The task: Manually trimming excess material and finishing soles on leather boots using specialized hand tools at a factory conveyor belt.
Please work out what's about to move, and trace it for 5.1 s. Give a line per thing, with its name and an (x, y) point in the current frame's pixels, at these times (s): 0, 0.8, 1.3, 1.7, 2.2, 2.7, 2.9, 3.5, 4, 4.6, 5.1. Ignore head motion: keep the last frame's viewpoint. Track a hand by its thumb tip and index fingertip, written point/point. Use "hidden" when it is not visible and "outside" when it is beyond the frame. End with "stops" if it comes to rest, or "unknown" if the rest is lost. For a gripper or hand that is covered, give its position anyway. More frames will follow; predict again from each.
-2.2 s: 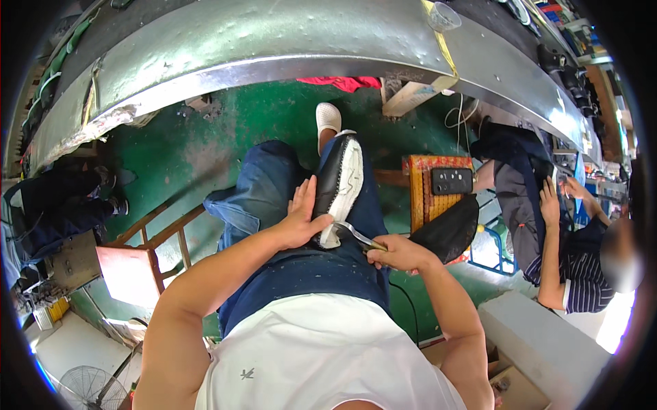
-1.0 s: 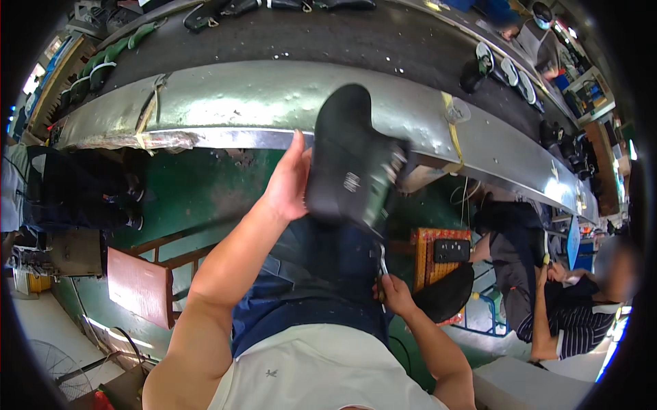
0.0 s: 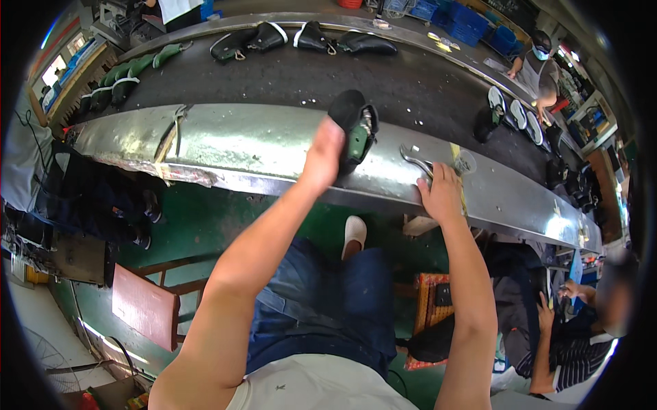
black ankle boot on green last: (353, 128) (355, 82) (360, 82) (371, 86) (386, 94) stops
left hand: (342, 139)/(322, 122) (313, 73)/(322, 82) (324, 72)/(328, 85) (339, 95)/(330, 78) (320, 169)/(314, 144) (250, 276)/(243, 268) (247, 277)/(243, 264) (249, 313)/(252, 299) (259, 313)/(259, 301) (249, 313)/(251, 302) (273, 147)/(264, 130)

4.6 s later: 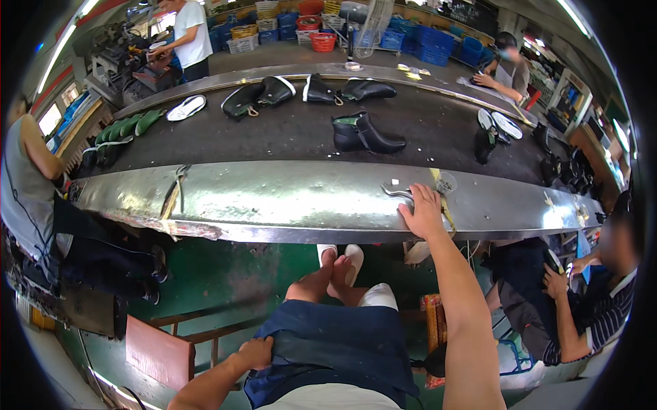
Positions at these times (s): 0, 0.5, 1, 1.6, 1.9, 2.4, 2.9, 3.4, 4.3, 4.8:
left hand: (265, 355)/(266, 345) (272, 200)/(263, 185) (273, 194)/(260, 183) stops

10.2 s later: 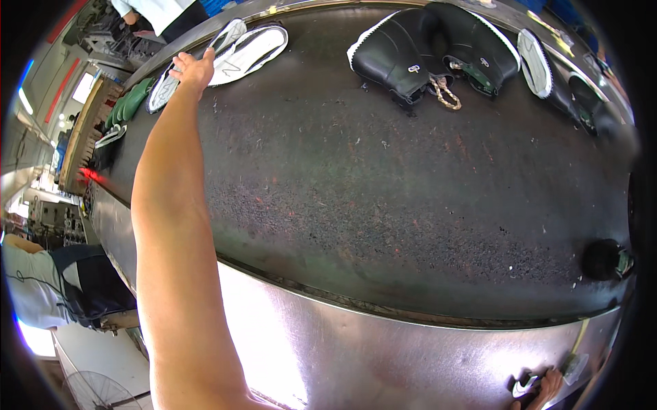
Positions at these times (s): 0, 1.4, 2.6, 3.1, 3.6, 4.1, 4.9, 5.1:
metal lasting pliers: (527, 386) (527, 386) (516, 366) outside outside outside outside outside
black boot with marked white insole: (246, 55) outside outside outside outside outside outside outside
left hand: (213, 46)/(178, 55) (206, 371)/(210, 318) outside outside outside/(240, 408) (288, 404)/(242, 327) outside outside
right hand: (518, 401)/(545, 375) (499, 394)/(533, 375) (513, 385)/(537, 370) outside outside outside outside outside

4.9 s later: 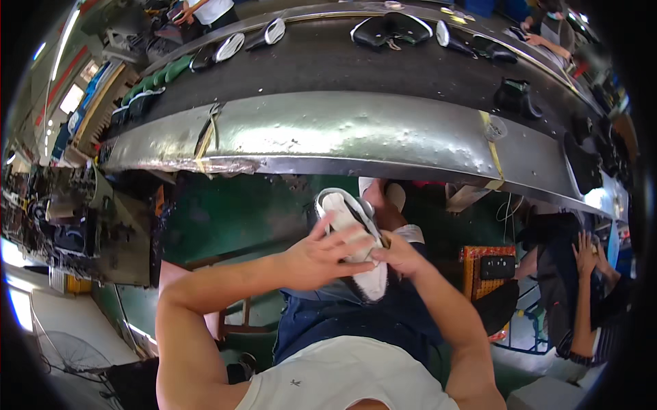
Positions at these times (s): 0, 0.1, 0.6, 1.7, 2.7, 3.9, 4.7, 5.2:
metal lasting pliers: (382, 241) (364, 253) (377, 256) (360, 255) (395, 265) (400, 278) (398, 279) (408, 284)
black boot with marked white insole: (352, 241) (334, 252) (332, 265) (341, 264) (367, 263) (386, 268) (386, 267) (387, 263)
left hand: (343, 273)/(363, 250) (327, 254)/(315, 212) (326, 241)/(322, 218) (333, 240)/(333, 222) (347, 280)/(348, 244) (371, 286)/(367, 265) (366, 260)/(374, 265) (370, 263)/(365, 256)
right hand: (368, 252)/(359, 237) (348, 270)/(348, 251) (372, 282)/(368, 268) (371, 276)/(375, 269) (381, 282)/(380, 272) (418, 289)/(420, 279) (408, 297)/(416, 289) (418, 299)/(420, 279)

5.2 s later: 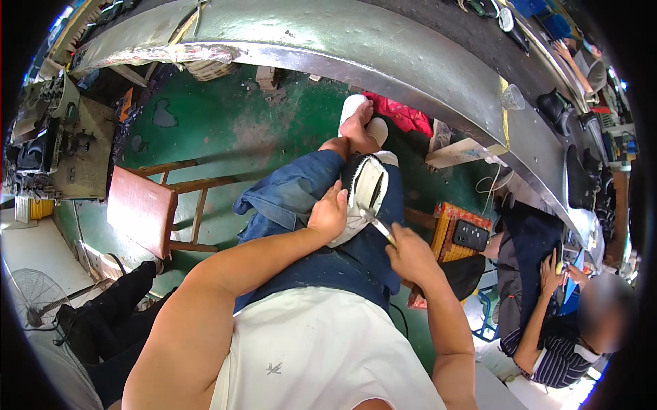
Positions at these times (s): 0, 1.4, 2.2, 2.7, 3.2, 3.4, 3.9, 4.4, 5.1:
metal lasting pliers: (379, 227) (373, 211) (412, 244) (394, 248) (399, 245) (396, 237) (382, 221) (381, 213) (393, 176)
black boot with marked white insole: (359, 197) (363, 200) (378, 184) (372, 211) (384, 217) (382, 216) (373, 195) stops
left hand: (342, 191)/(337, 183) (348, 217)/(337, 185) (386, 185)/(394, 144) (364, 186)/(372, 191) (374, 195)/(377, 194) (369, 197)/(372, 194) (369, 197)/(363, 172) (366, 201)/(366, 167) (366, 203)/(380, 183)
right hand: (387, 247)/(393, 225) (381, 224)/(385, 232) (402, 261)/(398, 250) (393, 277)/(396, 257) (399, 274)/(405, 250) (400, 262)/(405, 251) (381, 243)/(383, 238) (371, 233)/(369, 230) (399, 194)/(400, 212)

